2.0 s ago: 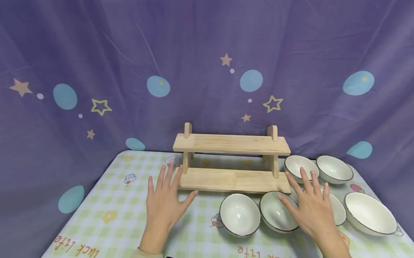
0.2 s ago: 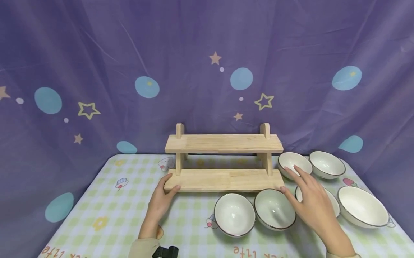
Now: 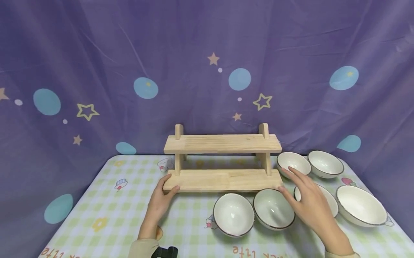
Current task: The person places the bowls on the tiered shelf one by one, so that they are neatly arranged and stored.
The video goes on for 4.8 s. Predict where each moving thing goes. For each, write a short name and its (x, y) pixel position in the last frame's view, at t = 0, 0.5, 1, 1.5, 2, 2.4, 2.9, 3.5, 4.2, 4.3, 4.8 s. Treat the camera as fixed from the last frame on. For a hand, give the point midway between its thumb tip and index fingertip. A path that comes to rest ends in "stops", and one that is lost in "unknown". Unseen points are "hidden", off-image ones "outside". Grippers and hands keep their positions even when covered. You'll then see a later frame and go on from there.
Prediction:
white floral bowl with dark rim: (234, 215) (234, 215) (234, 215) (234, 215) (234, 215) (234, 215) (235, 215) (232, 213) (219, 198) (218, 196) (211, 181)
right hand: (275, 179) (264, 185) (248, 194) (234, 193) (229, 196) (229, 197) (229, 196) (227, 193) (217, 179) (217, 177) (214, 165)

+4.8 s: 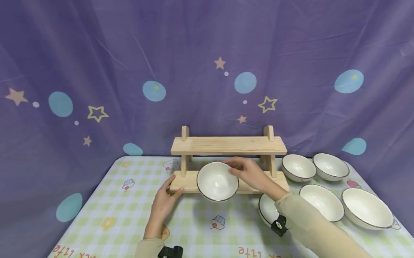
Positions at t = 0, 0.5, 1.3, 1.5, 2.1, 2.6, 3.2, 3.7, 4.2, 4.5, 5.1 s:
white floral bowl with dark rim: (217, 181) (208, 168) (200, 144) (197, 140) (195, 135) stops
right hand: (220, 166) (214, 155) (209, 136) (206, 133) (205, 130) (204, 130) (206, 128) (217, 133) (233, 159) (249, 171) (273, 185)

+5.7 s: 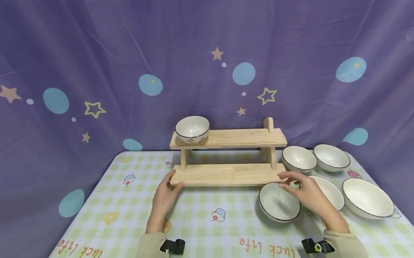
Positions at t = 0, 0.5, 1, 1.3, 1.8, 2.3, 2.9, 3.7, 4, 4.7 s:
pale green bowl with dark rim: (279, 202) (279, 202) (279, 203) (280, 204) (279, 207) (281, 206) (278, 201) (266, 185) (261, 179) (252, 162)
right hand: (274, 180) (271, 183) (271, 184) (272, 186) (269, 188) (273, 186) (275, 181) (265, 168) (261, 162) (256, 147)

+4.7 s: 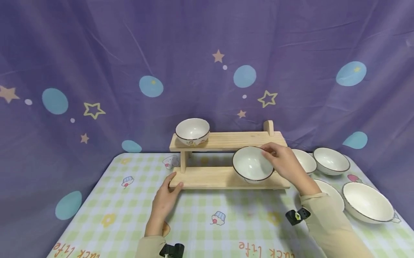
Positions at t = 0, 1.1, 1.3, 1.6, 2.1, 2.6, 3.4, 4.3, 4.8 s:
pale green bowl with dark rim: (253, 165) (237, 143) (236, 140) (232, 135) (230, 132) stops
right hand: (257, 150) (245, 132) (243, 129) (241, 127) (240, 125) (241, 125) (242, 127) (277, 151) (305, 170)

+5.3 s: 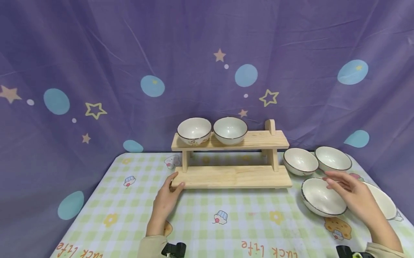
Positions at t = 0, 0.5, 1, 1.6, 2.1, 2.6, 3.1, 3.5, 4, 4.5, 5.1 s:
white bowl with dark rim: (323, 197) (323, 197) (323, 197) (324, 198) (323, 197) (320, 198) (323, 199) (322, 192) (308, 183) (291, 173) (284, 163)
right hand: (322, 177) (333, 184) (337, 191) (327, 187) (325, 185) (321, 181) (323, 180) (325, 174) (313, 166) (295, 157) (288, 147)

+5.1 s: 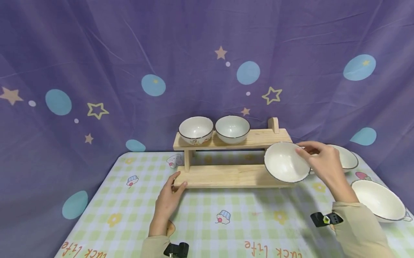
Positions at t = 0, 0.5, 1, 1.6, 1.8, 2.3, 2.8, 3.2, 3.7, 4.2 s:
white bowl with dark rim: (287, 162) (285, 154) (283, 146) (279, 139) (276, 136) (271, 131) stops
right hand: (292, 146) (292, 139) (290, 133) (285, 126) (284, 125) (280, 124) (280, 125) (283, 124) (294, 137) (312, 161)

